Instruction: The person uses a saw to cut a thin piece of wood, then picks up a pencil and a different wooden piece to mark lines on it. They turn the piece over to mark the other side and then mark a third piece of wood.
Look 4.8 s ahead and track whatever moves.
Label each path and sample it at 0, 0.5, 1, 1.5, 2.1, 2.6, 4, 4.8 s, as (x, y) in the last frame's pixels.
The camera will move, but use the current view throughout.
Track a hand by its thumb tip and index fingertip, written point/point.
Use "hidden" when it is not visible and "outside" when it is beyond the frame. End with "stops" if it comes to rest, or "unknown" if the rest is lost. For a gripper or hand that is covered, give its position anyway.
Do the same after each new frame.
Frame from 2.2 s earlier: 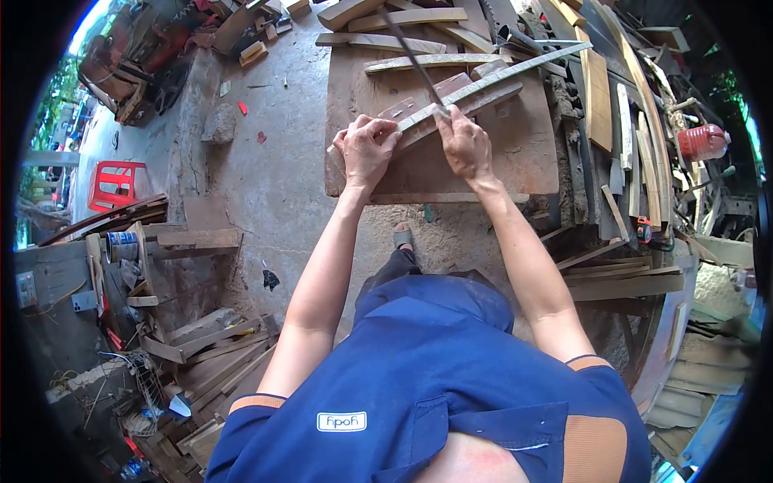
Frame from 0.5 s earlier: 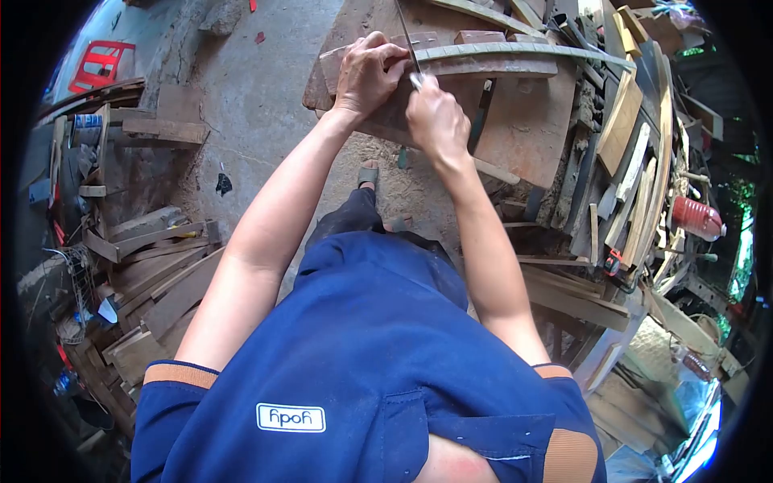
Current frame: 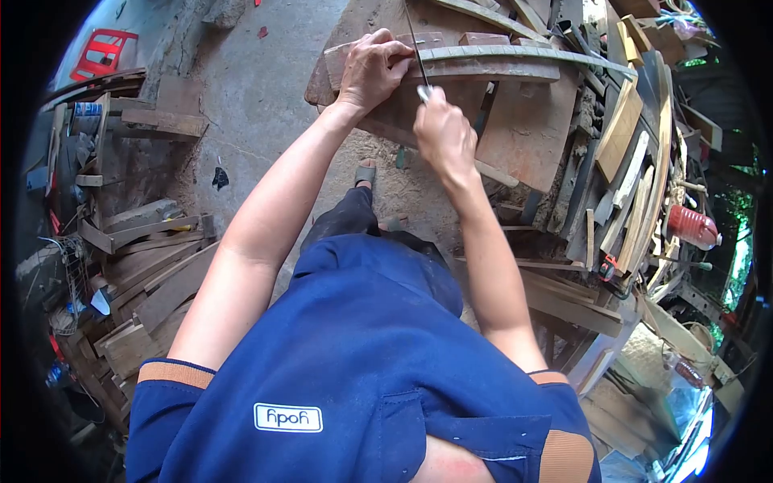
narrow hand saw with white handle: (418, 54) (411, 36) (409, 30) (410, 36) (417, 56) (412, 39) (420, 53) (413, 37)
right hand: (425, 104)/(433, 107) (424, 82)/(430, 85) (421, 79)/(427, 82) (422, 84)/(429, 87) (427, 110)/(435, 113) (425, 89)/(432, 95) (430, 107)/(435, 108) (427, 86)/(428, 87)

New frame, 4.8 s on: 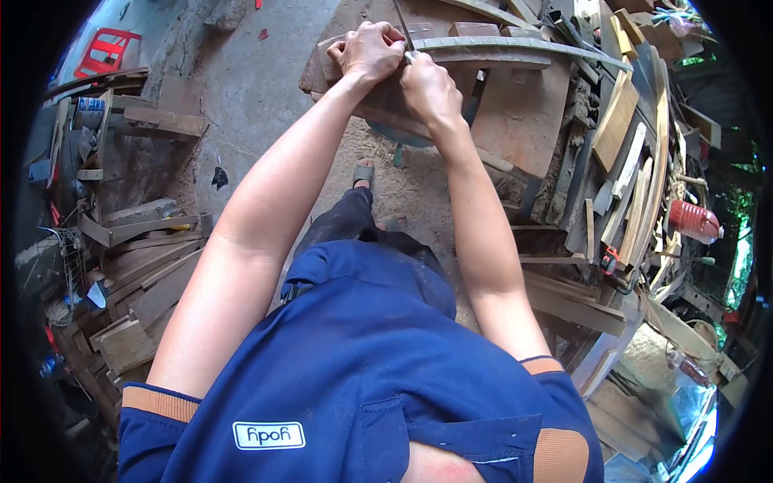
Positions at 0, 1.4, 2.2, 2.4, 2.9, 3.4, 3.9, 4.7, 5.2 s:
narrow hand saw with white handle: (402, 24) (409, 37) (403, 21) (410, 40) (403, 24) (409, 39) (411, 41) (407, 33) (404, 21)
right hand: (416, 70)/(418, 73) (419, 89)/(427, 94) (415, 75)/(423, 79) (422, 96)/(431, 96) (415, 72)/(423, 77) (421, 91)/(427, 94) (422, 95)/(428, 96) (422, 88)/(427, 89) (419, 77)/(423, 81)

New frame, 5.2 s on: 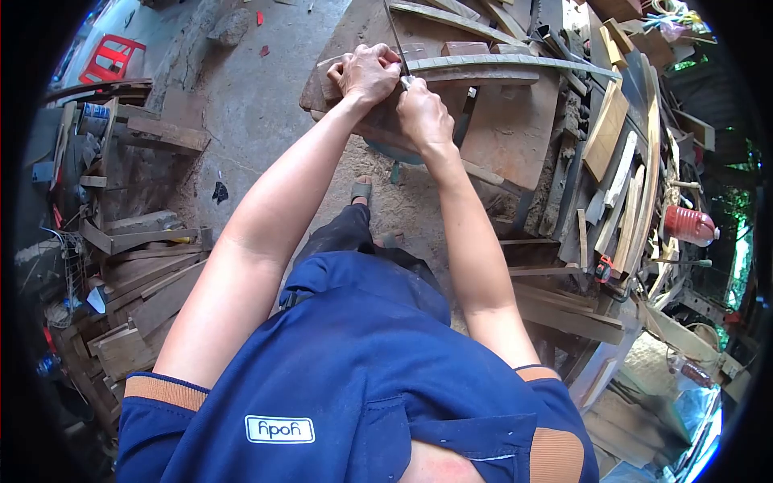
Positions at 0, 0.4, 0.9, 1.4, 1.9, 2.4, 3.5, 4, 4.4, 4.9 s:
narrow hand saw with white handle: (397, 42) (397, 42) (404, 65) (399, 47) (402, 45) (401, 47) (432, 32) (407, 39) (397, 52) (398, 52)
right hand: (412, 96)/(416, 100) (413, 95)/(416, 96) (416, 114)/(421, 117) (412, 99)/(416, 98) (412, 96)/(417, 98) (412, 91)/(413, 95) (438, 82)/(450, 69) (414, 91)/(424, 96) (403, 100)/(415, 103) (409, 98)/(415, 103)

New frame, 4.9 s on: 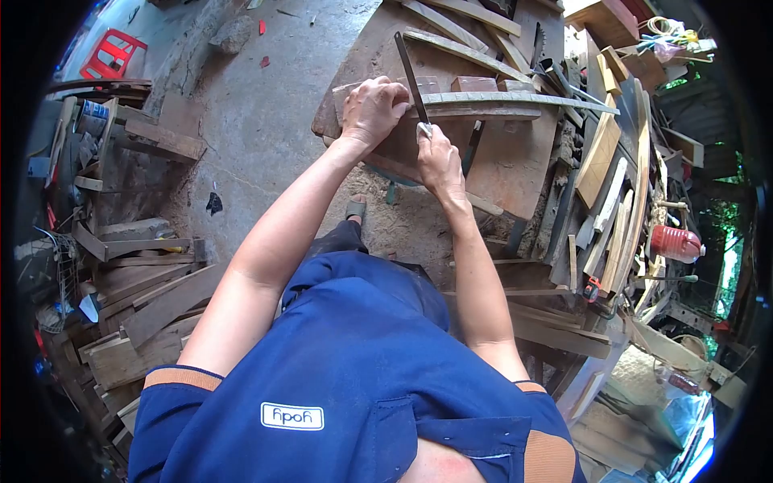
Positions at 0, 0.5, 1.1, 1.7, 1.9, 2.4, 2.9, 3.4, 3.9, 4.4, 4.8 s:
narrow hand saw with white handle: (413, 85) (411, 88) (407, 72) (414, 95) (407, 75) (413, 93) (412, 86) (407, 70) (410, 84) (459, 117) (446, 105)
right hand: (422, 132)/(426, 136) (421, 138)/(429, 142) (416, 118)/(420, 120) (422, 144)/(427, 146) (417, 129)/(422, 134) (419, 142)/(425, 143) (420, 136)/(426, 138) (412, 120)/(419, 123) (416, 133)/(421, 136) (460, 173)/(455, 177) (452, 153)/(454, 160)

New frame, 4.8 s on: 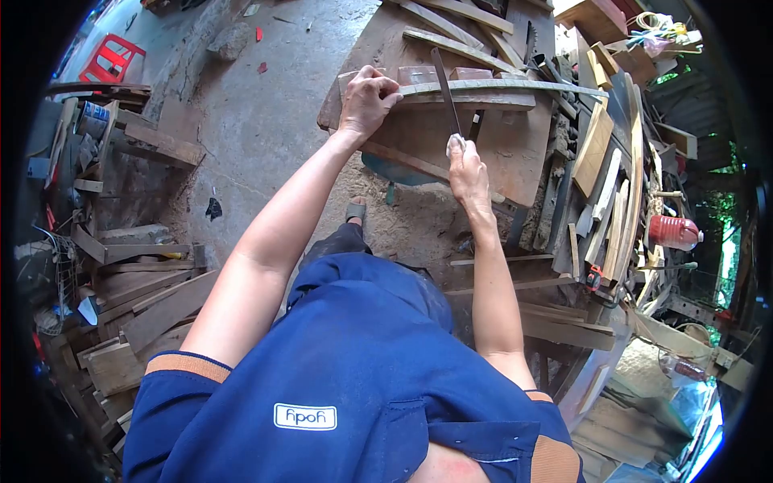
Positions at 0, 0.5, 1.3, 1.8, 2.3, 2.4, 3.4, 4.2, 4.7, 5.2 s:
narrow hand saw with white handle: (447, 97) (405, 86) (402, 86) (402, 86) (397, 68) (399, 79) (395, 67) (395, 67) (400, 76) (400, 72)
right hand: (454, 141)/(456, 149) (419, 139)/(428, 137) (418, 142)/(424, 140) (418, 137)/(425, 140) (407, 116)/(413, 119) (412, 126)/(417, 129) (410, 116)/(413, 118) (406, 109)/(410, 109) (415, 140)/(420, 136) (413, 125)/(415, 125)

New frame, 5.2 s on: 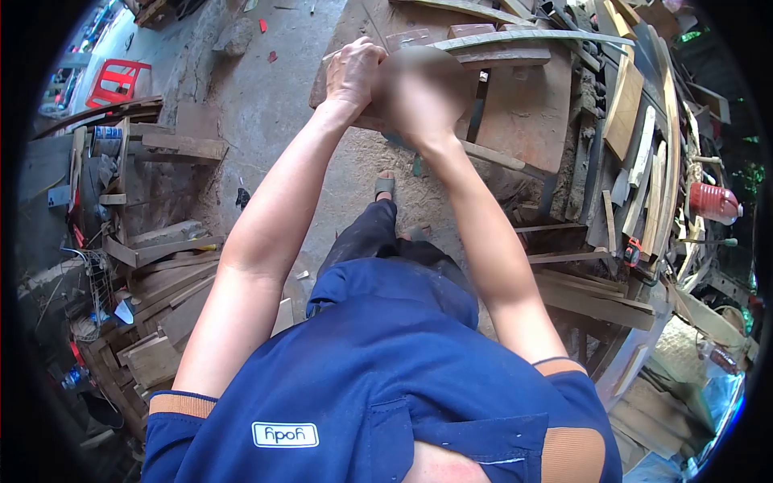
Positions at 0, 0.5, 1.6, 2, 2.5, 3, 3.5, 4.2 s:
narrow hand saw with white handle: (382, 39) (379, 37) (386, 44) (395, 60) (397, 64) (395, 56) (400, 67) (399, 65)
right hand: (407, 92)/(410, 92) (402, 83)/(407, 82) (406, 85)/(410, 88) (412, 103)/(417, 103) (419, 112)/(422, 110) (408, 93)/(413, 91) (415, 106)/(418, 105) (413, 101)/(416, 97)

